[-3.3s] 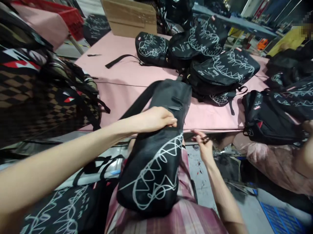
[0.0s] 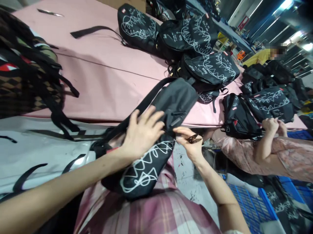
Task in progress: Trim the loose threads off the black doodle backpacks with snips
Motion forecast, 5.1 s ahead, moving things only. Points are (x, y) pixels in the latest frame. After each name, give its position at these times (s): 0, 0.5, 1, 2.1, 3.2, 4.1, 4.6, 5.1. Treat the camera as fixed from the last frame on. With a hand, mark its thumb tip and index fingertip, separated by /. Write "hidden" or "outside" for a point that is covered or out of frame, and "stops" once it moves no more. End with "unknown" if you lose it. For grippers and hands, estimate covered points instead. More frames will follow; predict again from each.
black doodle backpack: (152, 140) (126, 132) (135, 141) (129, 147) (141, 136) (134, 139) (155, 85) (148, 72)
thread snips: (194, 138) (176, 143) (155, 149) (154, 149) hidden (162, 145) (198, 126) (187, 75)
left hand: (159, 130)/(161, 126) (96, 121)/(102, 135) (100, 102)/(99, 94) (142, 124)/(162, 109) (135, 166)/(124, 164) (136, 95)/(134, 98) (127, 85)/(129, 81) (141, 105)/(144, 97)

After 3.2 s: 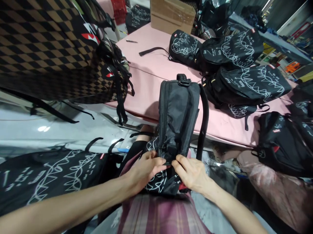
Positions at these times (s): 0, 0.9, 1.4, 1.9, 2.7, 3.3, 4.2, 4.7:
black doodle backpack: (174, 136) (170, 138) (208, 98) (199, 87) (204, 77) (218, 74) (214, 65) (204, 59)
thread snips: hidden (191, 149) (239, 140) (237, 92) (279, 59) (284, 75) (257, 87) (281, 72)
left hand: (165, 161)/(157, 157) (179, 102)/(175, 104) (195, 97)/(189, 93) (185, 111)/(187, 105) (176, 30)/(182, 15) (230, 41)/(226, 15) (236, 78)/(251, 63) (207, 68)/(218, 55)
right hand: (177, 167)/(172, 163) (183, 142)/(181, 140) (219, 130)/(229, 125) (230, 86)/(240, 61) (262, 50)/(271, 30) (289, 70)/(289, 49) (270, 73)/(259, 75) (274, 66)/(269, 61)

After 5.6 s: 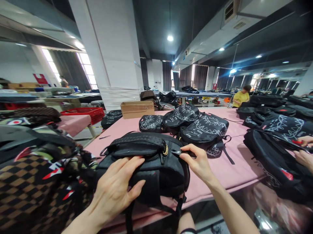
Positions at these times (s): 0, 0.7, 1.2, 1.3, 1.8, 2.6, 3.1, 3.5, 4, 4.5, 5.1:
black doodle backpack: (144, 171) (143, 171) (144, 170) (144, 171) (143, 172) (142, 173) (138, 173) (135, 177) (133, 177) (138, 174) (146, 176)
thread snips: (180, 153) (180, 153) (180, 151) (180, 152) (181, 153) (182, 154) (180, 152) (163, 132) (156, 142) (153, 129) (161, 121)
left hand: (139, 177)/(142, 160) (141, 178)/(144, 162) (141, 179)/(144, 163) (141, 179)/(144, 163) (142, 179)/(146, 163) (142, 180)/(145, 165) (142, 180)/(146, 164) (146, 174)/(149, 155) (152, 174)/(153, 151) (152, 171)/(153, 151) (134, 131)/(133, 139)
right hand: (182, 154)/(180, 152) (183, 152)/(181, 151) (181, 151)/(179, 152) (181, 151)/(179, 152) (182, 152)/(180, 153) (183, 153)/(181, 154) (183, 151)/(182, 152) (150, 134)/(152, 137) (140, 142)/(148, 148) (143, 134)/(148, 137) (152, 125)/(164, 127)

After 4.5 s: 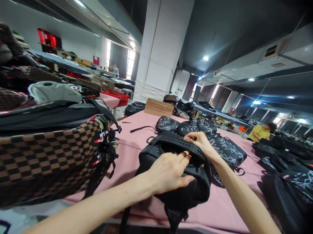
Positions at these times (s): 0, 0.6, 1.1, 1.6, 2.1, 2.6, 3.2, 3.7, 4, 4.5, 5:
black doodle backpack: (174, 174) (179, 179) (179, 176) (183, 178) (181, 177) (181, 178) (181, 178) (182, 177) (185, 180) (183, 182) (183, 183)
thread snips: (193, 138) (199, 134) (201, 135) (210, 140) hidden hidden hidden (205, 133) (204, 136) (245, 156) (208, 178)
left hand: (189, 178)/(190, 159) (181, 135)/(175, 140) (185, 138)/(177, 144) (192, 143)/(187, 143) (192, 146)/(186, 145) (185, 146)/(184, 145) (186, 146)/(185, 144) (190, 134)/(185, 136) (199, 182)/(197, 163) (203, 184)/(189, 169) (180, 174)/(184, 171)
right hand: (184, 140)/(185, 143) (191, 134)/(199, 140) (194, 141)/(195, 143) (203, 143)/(204, 148) (201, 143)/(197, 143) (196, 142)/(191, 143) (194, 142)/(192, 143) (196, 139)/(197, 141) (195, 140)/(200, 143) (221, 149)/(214, 149) (206, 174)/(199, 172)

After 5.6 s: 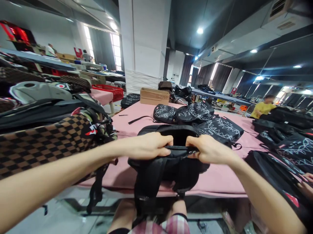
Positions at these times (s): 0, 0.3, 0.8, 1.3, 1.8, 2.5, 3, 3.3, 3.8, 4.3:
black doodle backpack: (169, 162) (165, 153) (166, 151) (168, 150) (169, 150) (169, 151) (169, 151) (169, 151) (171, 147) (167, 177)
thread snips: (193, 152) (226, 128) (202, 146) (201, 141) (187, 133) (187, 135) (194, 137) (198, 138) (205, 140) (212, 140)
left hand: (169, 152)/(166, 153) (172, 130)/(161, 133) (165, 127)/(166, 129) unknown
right hand: (193, 154)/(187, 152) (205, 132)/(198, 136) (194, 144)/(197, 152) (200, 141)/(196, 141) (188, 135)/(189, 130) (182, 133)/(183, 135) (181, 132)/(183, 136) (180, 133)/(182, 137) (196, 139)/(197, 141) (201, 141)/(200, 138)

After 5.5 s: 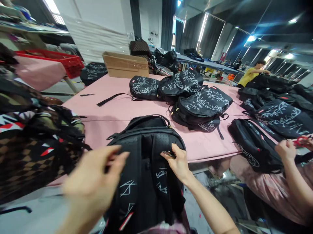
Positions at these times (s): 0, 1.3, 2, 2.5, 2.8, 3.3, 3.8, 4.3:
black doodle backpack: (147, 172) (143, 184) (145, 187) stops
thread snips: (170, 155) (187, 155) stops
left hand: (138, 161)/(142, 149) (165, 169)/(160, 171) (166, 172)/(161, 176) stops
right hand: (163, 153)/(165, 154) (186, 156)/(186, 152) (185, 157)/(185, 154) stops

